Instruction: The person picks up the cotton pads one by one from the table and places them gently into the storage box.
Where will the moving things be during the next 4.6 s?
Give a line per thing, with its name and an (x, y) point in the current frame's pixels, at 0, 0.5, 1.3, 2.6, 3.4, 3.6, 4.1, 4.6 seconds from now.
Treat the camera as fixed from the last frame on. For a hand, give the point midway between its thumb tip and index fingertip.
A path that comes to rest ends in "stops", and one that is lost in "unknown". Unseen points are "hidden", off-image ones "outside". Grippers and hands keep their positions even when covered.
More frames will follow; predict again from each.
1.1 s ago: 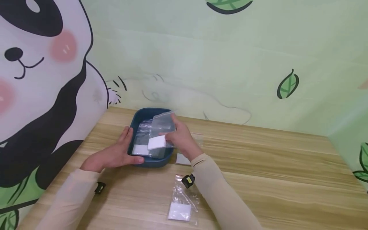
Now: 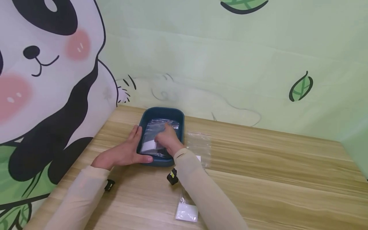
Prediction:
clear zip bag with white cotton pad: (200, 149) (200, 149) (200, 149) (200, 149) (200, 149) (200, 149) (206, 146) (215, 145)
right hand: (161, 130) (160, 130) (160, 127) (164, 127) (209, 141) (208, 140) (206, 146) (211, 136)

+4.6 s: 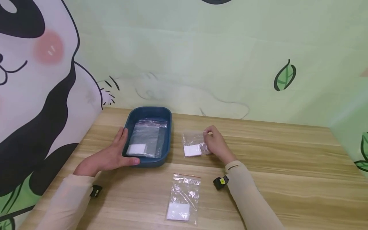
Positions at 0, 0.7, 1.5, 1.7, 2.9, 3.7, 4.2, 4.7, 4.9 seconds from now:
clear zip bag with white cotton pad: (195, 144) (195, 142) (195, 141) (195, 140) (195, 141) (181, 126) (155, 127) (146, 131) (143, 134)
right hand: (200, 132) (196, 140) (195, 141) (196, 141) (200, 135) (187, 123) (164, 124) (155, 127) (152, 129)

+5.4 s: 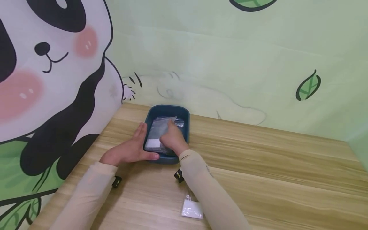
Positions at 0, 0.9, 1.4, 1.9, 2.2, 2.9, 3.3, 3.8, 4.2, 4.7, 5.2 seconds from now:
clear zip bag with white cotton pad: (190, 201) (190, 201) (190, 201) (190, 201) (190, 201) (190, 201) (199, 197) (205, 187) (206, 183) (205, 178) (206, 173)
right hand: (167, 127) (166, 131) (166, 134) (176, 127) (194, 135) (210, 167) (208, 177) (211, 167) (206, 168) (204, 168) (206, 165)

